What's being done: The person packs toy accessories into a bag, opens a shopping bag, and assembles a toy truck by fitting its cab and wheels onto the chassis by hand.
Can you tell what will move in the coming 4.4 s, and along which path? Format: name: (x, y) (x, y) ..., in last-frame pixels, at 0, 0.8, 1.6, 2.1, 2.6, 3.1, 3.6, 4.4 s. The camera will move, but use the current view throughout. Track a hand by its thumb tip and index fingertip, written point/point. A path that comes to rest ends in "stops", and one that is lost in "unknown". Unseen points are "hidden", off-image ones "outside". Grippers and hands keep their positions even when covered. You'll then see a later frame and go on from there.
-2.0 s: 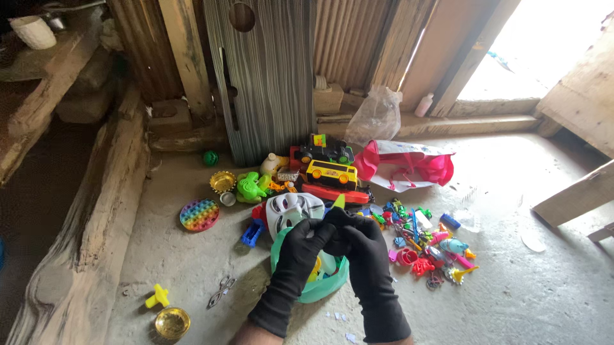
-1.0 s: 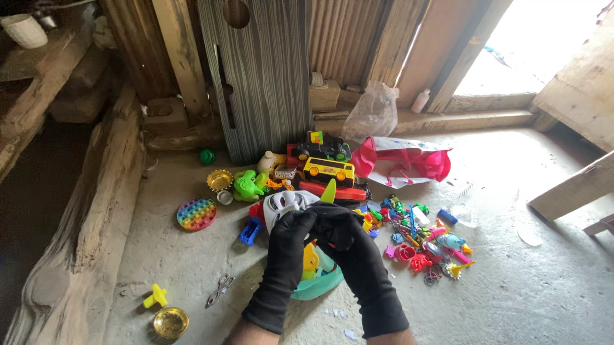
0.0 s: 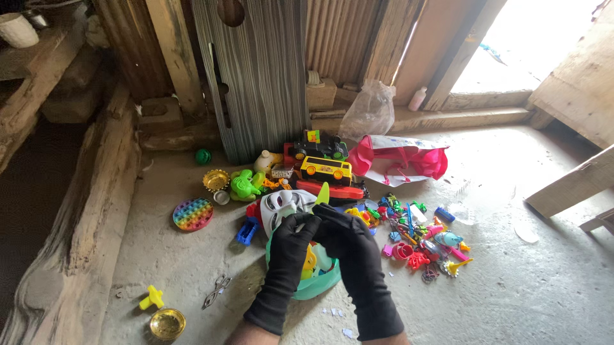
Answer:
toy knife with yellow-green blade and white handle: (319, 204) (324, 209) (322, 211) (336, 218) (339, 225) (340, 229) (338, 226) (335, 228)
black cloth: (330, 228) (328, 238) (347, 234) (345, 239) (351, 231) (361, 232) (361, 226) (369, 222)
left hand: (315, 222)/(313, 218) (324, 231)/(321, 216) (317, 227)/(313, 216) (329, 235)/(329, 216) (334, 238)/(337, 227) (331, 241)/(332, 229) (328, 236)/(330, 226) (323, 236)/(326, 228)
right hand: (353, 221)/(335, 213) (324, 230)/(321, 222) (358, 218)/(348, 219) (332, 235)/(329, 235) (349, 226)/(343, 222) (364, 217)/(356, 217) (383, 212)/(369, 207) (371, 215)/(364, 211)

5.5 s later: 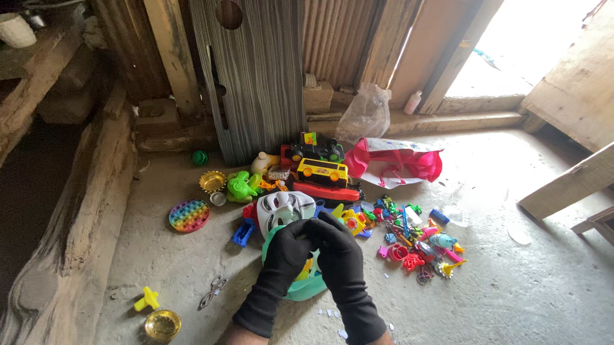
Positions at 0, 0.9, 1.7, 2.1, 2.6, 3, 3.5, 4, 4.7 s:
toy knife with yellow-green blade and white handle: (335, 214) (315, 220) (315, 221) (318, 224) (290, 210) (285, 206) (299, 214) (313, 218) (305, 212)
black cloth: (321, 231) (341, 234) (328, 241) (326, 246) (314, 237) (312, 235) (330, 233) (324, 240) (314, 237)
left hand: (318, 237)/(320, 227) (311, 232)/(311, 218) (317, 230)/(314, 228) (320, 231)/(315, 232) (293, 221)/(297, 220) (293, 224)/(296, 216) (301, 222)/(301, 221) (315, 227)/(314, 227) (307, 222)/(304, 222)
right hand: (323, 245)/(313, 220) (357, 221)/(341, 215) (348, 226)/(332, 220) (350, 230)/(335, 223) (326, 255)/(325, 231) (323, 257)/(324, 228) (350, 232)/(341, 221) (337, 231)/(336, 224) (331, 225)/(323, 215)

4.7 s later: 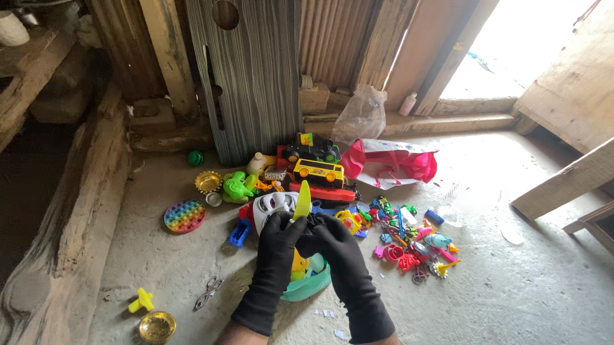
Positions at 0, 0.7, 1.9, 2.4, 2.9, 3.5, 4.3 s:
toy knife with yellow-green blade and white handle: (301, 212) (307, 213) (306, 218) (316, 211) (338, 208) (334, 225) (338, 232)
black cloth: (311, 237) (313, 241) (352, 229) (342, 224) (326, 227) (381, 224) (341, 218)
left hand: (303, 221)/(301, 222) (305, 223)/(309, 218) (297, 242)/(308, 214) (309, 236)/(311, 212) (320, 246)/(322, 227) (311, 243)/(321, 227) (322, 244)/(331, 237)
right hand: (327, 225)/(320, 215) (318, 231)/(314, 218) (367, 223)/(354, 209) (356, 221)/(355, 202) (321, 235)/(324, 213) (389, 214)/(386, 205) (345, 227)/(342, 216)

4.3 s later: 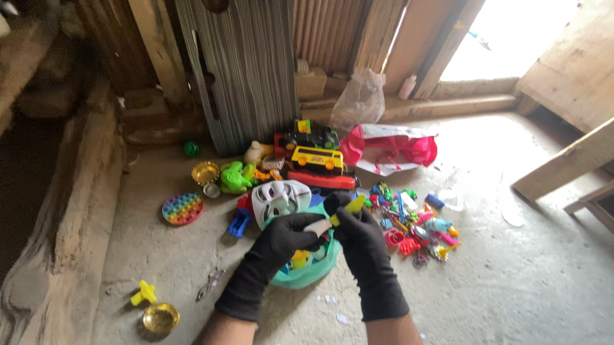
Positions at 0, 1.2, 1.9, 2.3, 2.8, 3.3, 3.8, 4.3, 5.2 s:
toy knife with yellow-green blade and white handle: (336, 218) (317, 205) (314, 201) (292, 216) (302, 211) (297, 206) (316, 214) (310, 214) (295, 200)
black cloth: (339, 204) (349, 202) (332, 210) (308, 214) (316, 223) (325, 220) (323, 207) (335, 206) (302, 213)
left hand: (320, 232)/(329, 224) (304, 222)/(308, 208) (304, 221)/(302, 208) (303, 218)/(299, 205) (306, 215)/(299, 201) (302, 212)/(297, 200) (317, 222)/(317, 210) (312, 224)/(309, 206) (293, 218)/(296, 198)
right hand: (343, 213)/(340, 202) (359, 203)/(353, 191) (338, 213)/(336, 197) (308, 228)/(308, 205) (311, 225)/(310, 212) (326, 223)/(324, 205) (323, 215)/(317, 198) (341, 209)/(340, 192) (304, 231)/(293, 213)

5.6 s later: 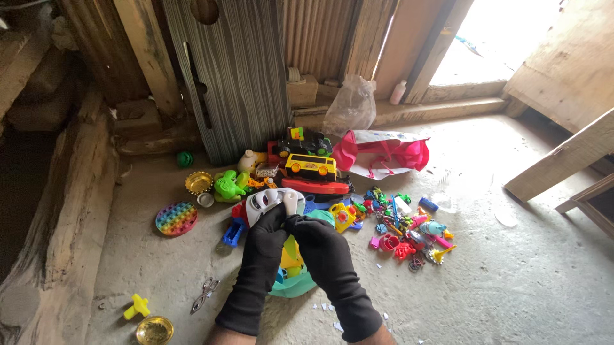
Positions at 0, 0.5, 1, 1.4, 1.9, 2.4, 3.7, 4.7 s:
toy knife with yellow-green blade and white handle: (291, 211) (287, 221) (284, 219) (293, 216) (295, 218) (289, 222) (300, 217) (317, 219)
black cloth: (295, 224) (301, 223) (318, 214) (306, 223) (310, 227) (301, 232) (333, 215) (336, 223)
left hand: (289, 227)/(293, 203) (285, 230)/(289, 202) (286, 221)/(288, 211) (294, 231)/(295, 213) (295, 228)/(301, 220) (286, 226)/(291, 210) (288, 220)/(290, 210) (303, 232)/(307, 222)
right hand: (301, 242)/(295, 226) (305, 233)/(300, 219) (327, 224)/(319, 201) (298, 230)/(301, 212) (302, 228)/(300, 220) (296, 239)/(296, 229) (335, 224)/(331, 211) (341, 213)/(337, 201)

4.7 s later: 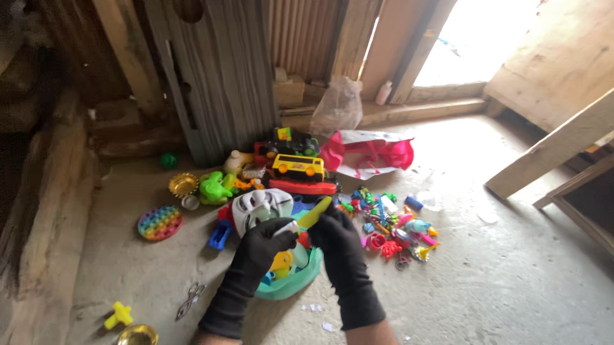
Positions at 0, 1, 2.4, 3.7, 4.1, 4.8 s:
toy knife with yellow-green blade and white handle: (303, 222) (291, 215) (304, 204) (296, 204) (284, 207) (272, 214)
black cloth: (322, 226) (334, 215) (292, 220) (292, 218) (290, 220) (294, 225)
left hand: (290, 235)/(293, 225) (281, 231)/(284, 221) (290, 239)/(294, 221) (276, 227)/(285, 212) (280, 226)/(280, 207) (264, 215)/(271, 210)
right hand: (327, 216)/(323, 204) (346, 209)/(338, 200) (297, 230)/(295, 210) (293, 239)/(293, 214) (281, 241)/(291, 211) (301, 231)/(299, 210)

